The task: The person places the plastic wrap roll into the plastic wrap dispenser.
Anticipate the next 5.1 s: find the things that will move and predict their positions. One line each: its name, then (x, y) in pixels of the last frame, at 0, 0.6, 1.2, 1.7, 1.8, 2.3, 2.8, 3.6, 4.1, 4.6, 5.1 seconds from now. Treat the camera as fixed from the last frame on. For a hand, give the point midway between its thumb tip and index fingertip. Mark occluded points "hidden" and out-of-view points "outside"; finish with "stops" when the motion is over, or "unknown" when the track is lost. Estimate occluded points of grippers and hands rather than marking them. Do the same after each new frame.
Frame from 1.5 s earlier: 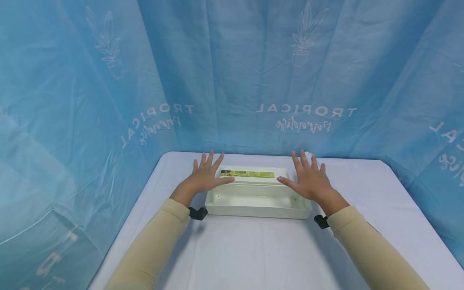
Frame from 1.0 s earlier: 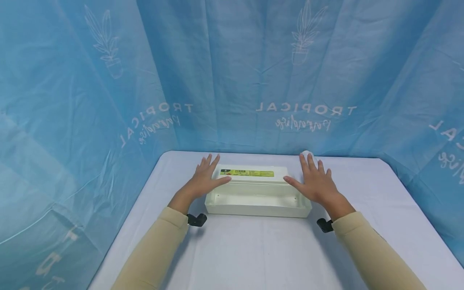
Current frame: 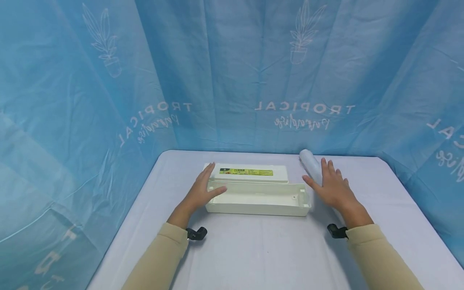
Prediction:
left hand: (216, 174) (215, 184) (215, 187) stops

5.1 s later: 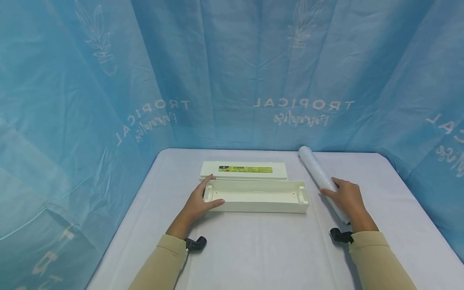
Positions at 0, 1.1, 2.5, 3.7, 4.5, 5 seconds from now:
plastic wrap roll: (323, 182) (327, 178) (315, 175) (298, 176) (289, 177) (284, 178)
right hand: (321, 184) (326, 182) (314, 178) (298, 177) (290, 180) (285, 181)

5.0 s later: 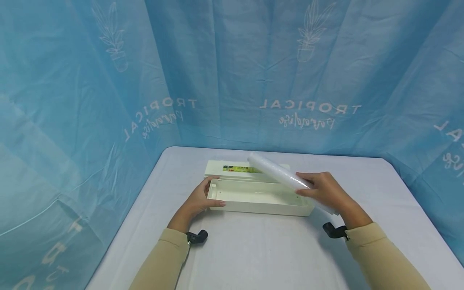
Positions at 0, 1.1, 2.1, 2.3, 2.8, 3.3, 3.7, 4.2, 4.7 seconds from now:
plastic wrap roll: (289, 180) (277, 184) (268, 187) (266, 187) (263, 190) (262, 191) stops
right hand: (290, 182) (278, 187) (271, 188) (270, 188) (267, 190) (264, 191) (263, 191) (260, 193) (259, 194)

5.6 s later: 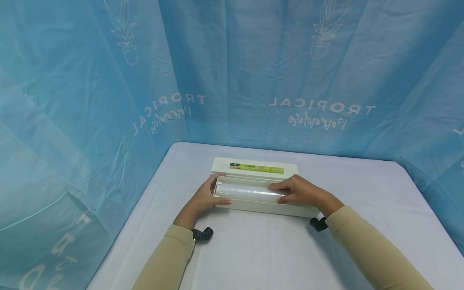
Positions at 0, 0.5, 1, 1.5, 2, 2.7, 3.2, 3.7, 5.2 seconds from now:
right hand: (267, 194) (268, 195) (271, 192) (289, 175) (297, 186) (302, 194) stops

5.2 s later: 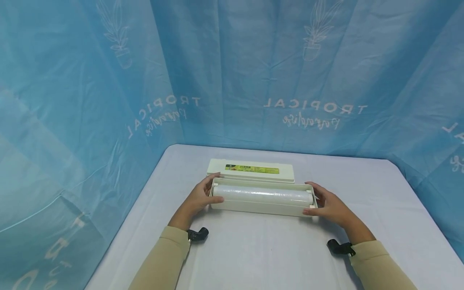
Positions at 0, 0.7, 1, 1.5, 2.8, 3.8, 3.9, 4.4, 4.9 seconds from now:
white dispenser lid with yellow-green label: (251, 169) (251, 169) (251, 169) (251, 169) (251, 169) (252, 169) (252, 168) (252, 164) (253, 158)
left hand: (217, 184) (213, 169) (213, 162) (209, 158) (217, 165) (217, 166) (218, 166) (218, 163) (218, 158)

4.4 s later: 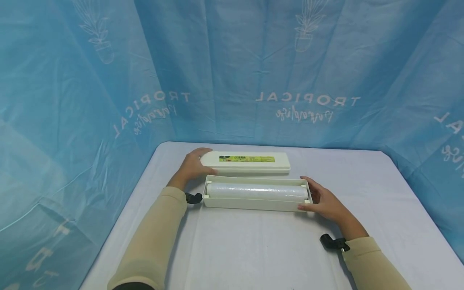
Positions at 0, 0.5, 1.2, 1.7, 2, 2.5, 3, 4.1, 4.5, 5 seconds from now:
white dispenser lid with yellow-green label: (245, 160) (246, 154) (249, 157) (252, 158) (254, 162) (255, 164) (256, 167) (258, 173) stops
left hand: (211, 161) (211, 156) (212, 157) (213, 157) (215, 160) (215, 162) (216, 165) (217, 170) stops
right hand: (292, 191) (293, 191) (293, 191) (292, 191) (292, 190) (293, 190) (295, 188) (293, 173) (292, 174) (293, 176)

